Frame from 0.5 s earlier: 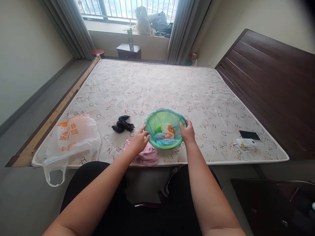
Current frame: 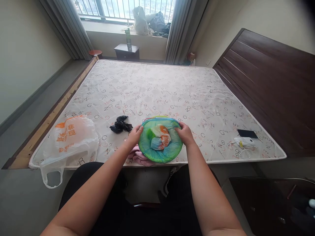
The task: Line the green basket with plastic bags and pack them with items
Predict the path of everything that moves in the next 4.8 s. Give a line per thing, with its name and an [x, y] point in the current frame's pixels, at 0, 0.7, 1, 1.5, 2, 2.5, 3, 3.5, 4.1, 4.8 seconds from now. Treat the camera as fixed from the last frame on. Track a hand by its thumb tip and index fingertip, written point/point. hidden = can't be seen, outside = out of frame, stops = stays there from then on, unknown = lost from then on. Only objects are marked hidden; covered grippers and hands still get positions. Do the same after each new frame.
green plastic basket: [160, 139] [159, 139] [161, 133] [164, 128] stops
blue drawstring plastic bag: [160, 139] [159, 139] [160, 136] [161, 134] [160, 131] [160, 124] [162, 129] [160, 127] [159, 127] [160, 129]
small stuffed white and orange plastic bag: [160, 138] [160, 139] [161, 137] [164, 135] [164, 133] [163, 131] [162, 129] [161, 126] [161, 126] [163, 129]
left hand: [143, 127]/[143, 125] [139, 125]/[139, 128] [140, 127]/[138, 130] [143, 130]/[142, 133] [129, 118]/[129, 120] [132, 126]/[131, 126] [132, 121]/[130, 125] [127, 118]/[127, 116] [126, 123]/[123, 117] [140, 127]/[140, 125]
right hand: [175, 127]/[173, 124] [178, 123]/[177, 126] [182, 123]/[181, 124] [187, 122]/[185, 122] [182, 125]/[182, 124] [189, 122]/[193, 120] [193, 121]/[198, 124] [191, 122]/[194, 123] [193, 120]/[192, 118] [190, 121]/[190, 122]

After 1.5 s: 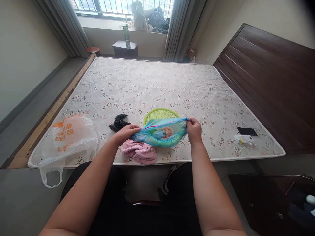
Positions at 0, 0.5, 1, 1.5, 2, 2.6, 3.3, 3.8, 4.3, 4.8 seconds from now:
blue drawstring plastic bag: [160, 132] [159, 129] [159, 123] [162, 127] [159, 126] [158, 126] [160, 128] [154, 126] [152, 128] [160, 137]
small stuffed white and orange plastic bag: [163, 134] [163, 131] [162, 129] [161, 127] [160, 124] [161, 125] [162, 127] [160, 126] [160, 128] [161, 134]
left hand: [142, 129]/[141, 132] [128, 117]/[128, 118] [131, 125]/[130, 125] [131, 120]/[129, 124] [125, 117]/[126, 114] [125, 122]/[122, 116] [139, 126]/[139, 124] [107, 110]/[113, 115] [122, 122]/[120, 130] [142, 132]/[142, 133]
right hand: [186, 120]/[185, 121] [181, 123]/[182, 122] [189, 121]/[193, 118] [193, 119]/[198, 123] [191, 120]/[194, 121] [193, 118]/[192, 117] [190, 119]/[190, 120] [180, 123]/[181, 122] [165, 133]/[163, 132] [139, 152]/[134, 148]

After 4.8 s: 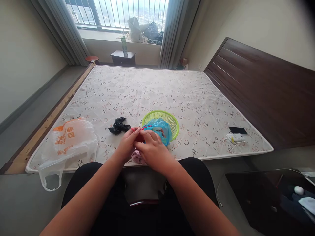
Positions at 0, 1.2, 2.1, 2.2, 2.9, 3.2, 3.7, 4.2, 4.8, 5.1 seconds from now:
blue drawstring plastic bag: [157, 130] [152, 131] [155, 129] [155, 129] [152, 132] [152, 132] [155, 131] [153, 127] [152, 134] [153, 133]
small stuffed white and orange plastic bag: [158, 130] [156, 125] [156, 125] [156, 125] [156, 125] [156, 125] [156, 125] [157, 127] [156, 124] [156, 124]
left hand: [142, 129]/[141, 131] [130, 132]/[131, 131] [146, 135]/[146, 139] [146, 136]/[144, 141] [137, 127]/[136, 135] [130, 124]/[123, 132] [128, 135]/[121, 142] [97, 117]/[108, 118] [143, 131]/[148, 137] [146, 135]/[148, 141]
right hand: [140, 147]/[135, 144] [130, 157]/[130, 132] [142, 144]/[144, 130] [143, 144]/[143, 131] [153, 135]/[150, 135] [173, 122]/[171, 129] [187, 123]/[188, 127] [185, 122]/[187, 128] [150, 132]/[147, 131] [145, 138]/[146, 138]

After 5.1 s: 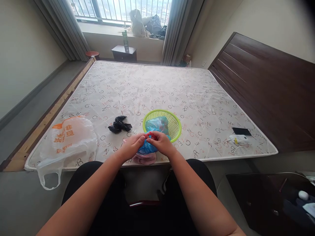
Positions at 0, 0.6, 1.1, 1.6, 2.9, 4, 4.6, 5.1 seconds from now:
left hand: [147, 136]/[149, 143] [151, 140]/[153, 134] [160, 148]/[158, 148] [163, 150]/[163, 153] [160, 157]/[160, 160] [148, 133]/[148, 137] [149, 133]/[146, 136] [150, 137]/[148, 138]
right hand: [146, 139]/[147, 138] [161, 125]/[162, 128] [157, 129]/[158, 132] [155, 130]/[156, 134] [163, 131]/[166, 127] [154, 128]/[155, 130] [154, 129]/[156, 130] [142, 147]/[143, 149]

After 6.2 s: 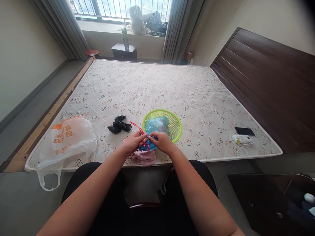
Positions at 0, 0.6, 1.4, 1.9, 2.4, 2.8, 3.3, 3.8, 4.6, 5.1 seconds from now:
left hand: [150, 134]/[145, 138] [149, 134]/[146, 136] [147, 134]/[148, 135] [153, 142]/[157, 142] [155, 141]/[157, 144] [159, 146]/[160, 150] [153, 141]/[155, 144] [144, 135]/[138, 127] [151, 137]/[151, 139] [147, 133]/[143, 124]
right hand: [149, 138]/[148, 140] [149, 138]/[149, 140] [148, 134]/[148, 138] [150, 134]/[147, 138] [159, 127]/[158, 130] [171, 122]/[171, 125] [168, 122]/[167, 124] [164, 130]/[166, 122] [156, 141]/[156, 136] [169, 124]/[168, 122]

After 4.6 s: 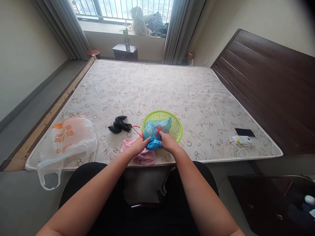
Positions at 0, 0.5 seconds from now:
left hand: [152, 137]/[151, 139] [148, 133]/[144, 124]
right hand: [156, 141]/[156, 136] [170, 124]/[169, 122]

